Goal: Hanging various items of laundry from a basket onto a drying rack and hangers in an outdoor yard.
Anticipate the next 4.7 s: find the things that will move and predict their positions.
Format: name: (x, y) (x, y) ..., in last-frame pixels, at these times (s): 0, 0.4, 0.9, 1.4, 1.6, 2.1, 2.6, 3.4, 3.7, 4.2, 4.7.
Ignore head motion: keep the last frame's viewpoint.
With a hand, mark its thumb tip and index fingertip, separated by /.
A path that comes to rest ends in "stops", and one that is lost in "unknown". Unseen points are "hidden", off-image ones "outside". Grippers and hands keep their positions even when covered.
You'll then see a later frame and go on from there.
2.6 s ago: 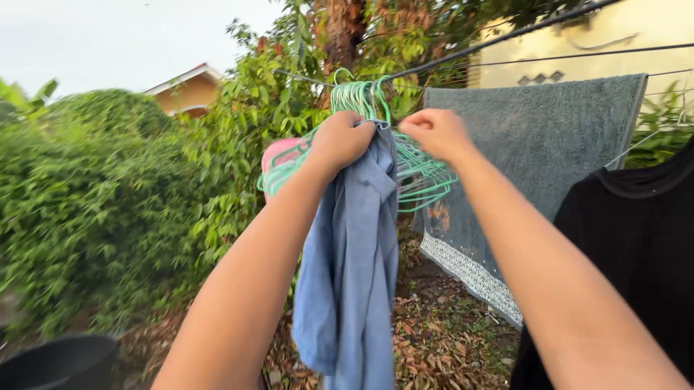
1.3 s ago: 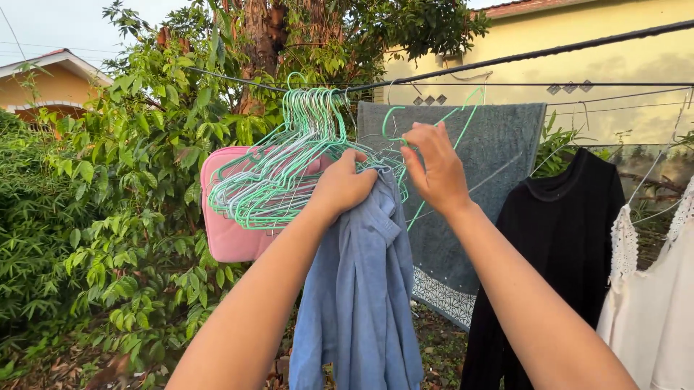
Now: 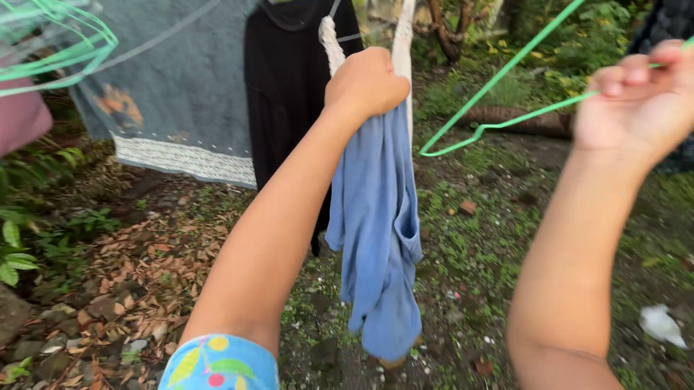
light blue T-shirt: (377, 222) (410, 228) (435, 226) (455, 184) (446, 140) (397, 112) (415, 195) stops
green wire hanger: (553, 81) (570, 121) (496, 141) (465, 46) outside outside outside hidden hidden hidden hidden
left hand: (394, 85)/(385, 80) (453, 83)/(443, 84) (405, 88)/(402, 77) (419, 93)/(426, 96) (412, 51)/(407, 53) (390, 8)/(384, 16) (381, 52)/(374, 2) outside/(581, 370) outside outside outside
right hand: (689, 62)/(666, 75) (619, 109)/(624, 122) (510, 138)/(517, 119) (479, 19)/(493, 8) outside outside (420, 66)/(432, 53) outside outside outside outside

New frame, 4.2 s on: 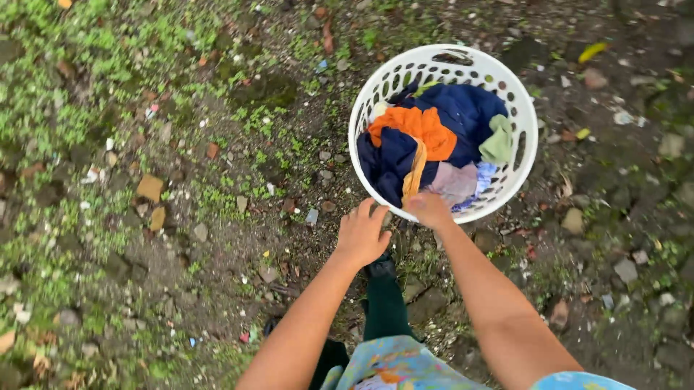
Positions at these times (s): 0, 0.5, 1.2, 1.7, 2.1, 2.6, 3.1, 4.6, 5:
small yellow-orange garment: (414, 173) (439, 193) (367, 254) (455, 268) (460, 214) (608, 208) (665, 144) (454, 187) (435, 61)
left hand: (387, 234)/(385, 205) (386, 197)/(383, 191) (365, 194)/(368, 187) (389, 181)/(381, 174) (388, 142)/(360, 120) outside (480, 86)/(474, 1) (455, 208)/(362, 157) (426, 193)/(409, 190)
right hand: (410, 203)/(412, 199) (476, 184)/(468, 180) (416, 188)/(422, 163) (437, 207)/(433, 191) (485, 160)/(489, 159) (581, 122)/(586, 129) outside (415, 117)/(416, 109) outside

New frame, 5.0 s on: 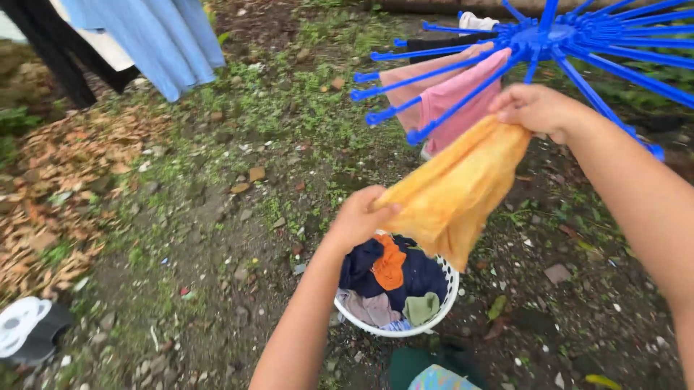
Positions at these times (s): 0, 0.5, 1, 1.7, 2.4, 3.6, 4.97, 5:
small yellow-orange garment: (458, 186) outside (575, 93) (553, 117) (524, 238) stops
blue radial drying rack: (542, 39) (542, 39) (542, 39) (542, 39) (542, 39) hidden (485, 127) (487, 121)
small bright orange shirt: (388, 262) (388, 262) (388, 262) (388, 262) (388, 262) (238, 335) outside outside
left hand: (397, 208)/(392, 206) (423, 134)/(386, 118) (466, 208)/(445, 188) outside (398, 333)/(373, 343) (312, 360)/(305, 361) (450, 208)/(447, 173) (442, 207)/(439, 171)
right hand: (496, 118)/(489, 111) (443, 130)/(442, 116) (442, 44)/(441, 42) (397, 83)/(389, 84) (374, 225)/(369, 226) (297, 288)/(287, 301) (471, 275)/(458, 272) (477, 270)/(466, 269)

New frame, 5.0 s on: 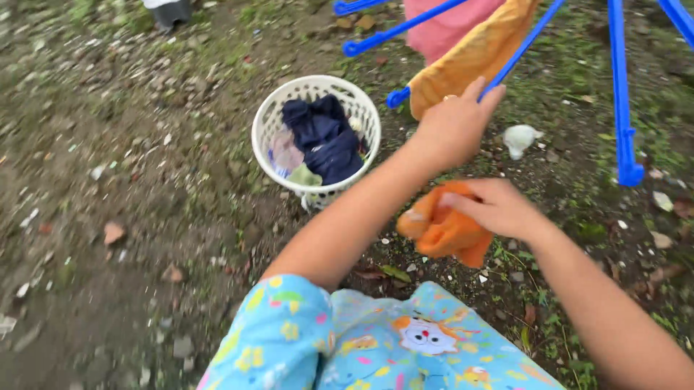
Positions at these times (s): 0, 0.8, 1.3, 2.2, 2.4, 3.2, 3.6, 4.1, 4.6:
blue radial drying rack: (580, 22) outside outside outside outside outside outside outside outside
small bright orange shirt: (447, 224) (626, 205) (589, 135) (628, 141) (557, 152) (502, 137) (502, 105) (505, 93) (484, 98)
left hand: (472, 121)/(500, 82) (387, 109)/(418, 75) (432, 162)/(434, 151) (437, 206)/(415, 193) (454, 162)/(438, 151) (459, 92)/(450, 88) (417, 129)/(414, 125) (429, 135)/(413, 126) (399, 133)/(390, 124)
right hand: (446, 197)/(441, 197) (455, 111)/(454, 126) (459, 75)/(450, 82) (471, 66)/(458, 75) (464, 69)/(451, 77) (492, 54)/(483, 49) (505, 30)/(502, 20) (490, 35)/(485, 27) (472, 52)/(471, 35)

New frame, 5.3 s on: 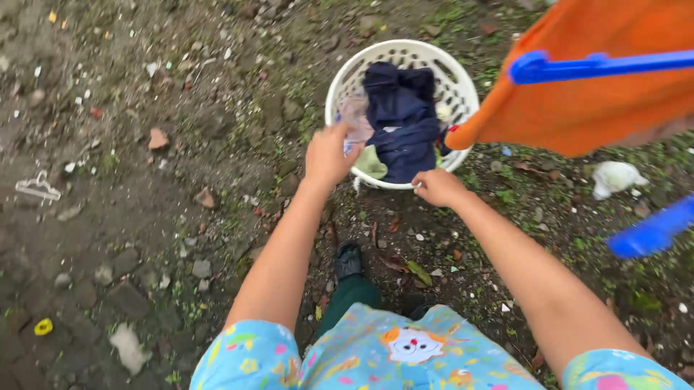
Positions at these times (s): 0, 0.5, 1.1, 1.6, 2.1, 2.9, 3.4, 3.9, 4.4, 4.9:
blue radial drying rack: (640, 97) (640, 97) (640, 97) (640, 97) outside outside outside hidden hidden hidden
small light green cloth: (370, 163) (371, 142) (365, 83) (447, 129) (535, 125) (612, 78) (541, 67) (581, 61) hidden hidden
navy blue pants: (401, 119) (401, 119) (401, 119) (401, 119) (401, 119) (401, 119) (401, 119) (401, 119) (401, 119) (379, 99)
left hand: (362, 148)/(353, 130) (350, 189)/(343, 175) (399, 134)/(398, 103) (471, 129)/(500, 59) (481, 131)/(488, 38) (503, 109)/(486, 78) (482, 88)/(458, 73) (348, 183)/(340, 172) (347, 200)/(342, 192) (353, 199)/(349, 192)
right hand: (417, 190)/(415, 184) (387, 179)/(389, 173) (419, 165)/(435, 137) (509, 196)/(525, 135) (567, 102)/(610, 86) (567, 106)/(603, 83) (458, 120)/(477, 101) (402, 201)/(404, 187) (405, 214)/(402, 214) (400, 212)/(407, 195)

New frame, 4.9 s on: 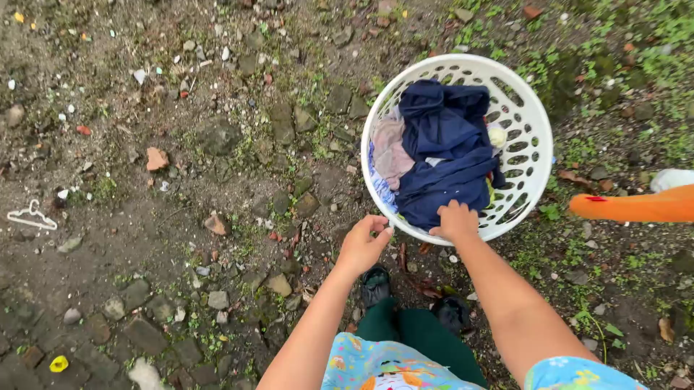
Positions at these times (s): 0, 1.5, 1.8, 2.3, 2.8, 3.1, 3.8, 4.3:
navy blue pants: (446, 152) (406, 159) (438, 115) outside outside outside outside outside
left hand: (390, 231)/(384, 221) (373, 151)/(388, 155) (373, 71)/(418, 81) outside unknown
right hand: (432, 234)/(439, 214) (434, 190)/(439, 184) (452, 163)/(492, 132) outside outside unknown

